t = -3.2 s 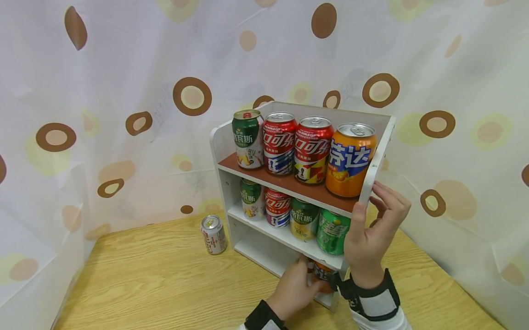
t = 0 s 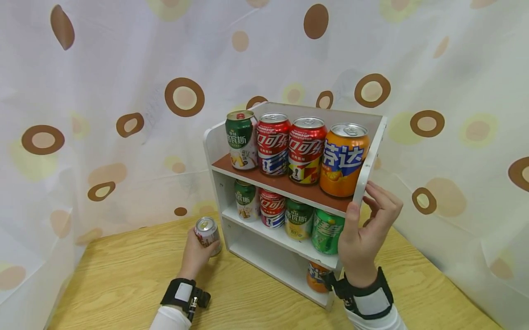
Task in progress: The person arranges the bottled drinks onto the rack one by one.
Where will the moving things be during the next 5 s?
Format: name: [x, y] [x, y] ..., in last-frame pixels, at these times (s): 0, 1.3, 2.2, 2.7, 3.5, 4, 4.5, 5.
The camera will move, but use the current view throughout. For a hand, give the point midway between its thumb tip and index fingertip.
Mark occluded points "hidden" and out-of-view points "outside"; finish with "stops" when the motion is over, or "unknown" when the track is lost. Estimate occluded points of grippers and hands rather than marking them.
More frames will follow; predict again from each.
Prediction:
silver Diet Coke can: [208, 237] [219, 252] [244, 249] [255, 249] [266, 249] [277, 252] [287, 256] [292, 258]
left hand: [217, 231] [229, 246] [253, 243] [265, 242] [274, 242] [284, 245] [294, 246] [299, 248]

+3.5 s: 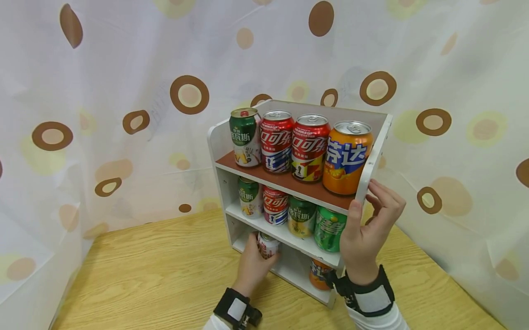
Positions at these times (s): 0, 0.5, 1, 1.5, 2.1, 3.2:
silver Diet Coke can: [269, 247] [279, 250] [290, 253] [294, 255] [297, 257] [296, 259]
left hand: [277, 240] [287, 242] [296, 244] [301, 246] [302, 248] [278, 241]

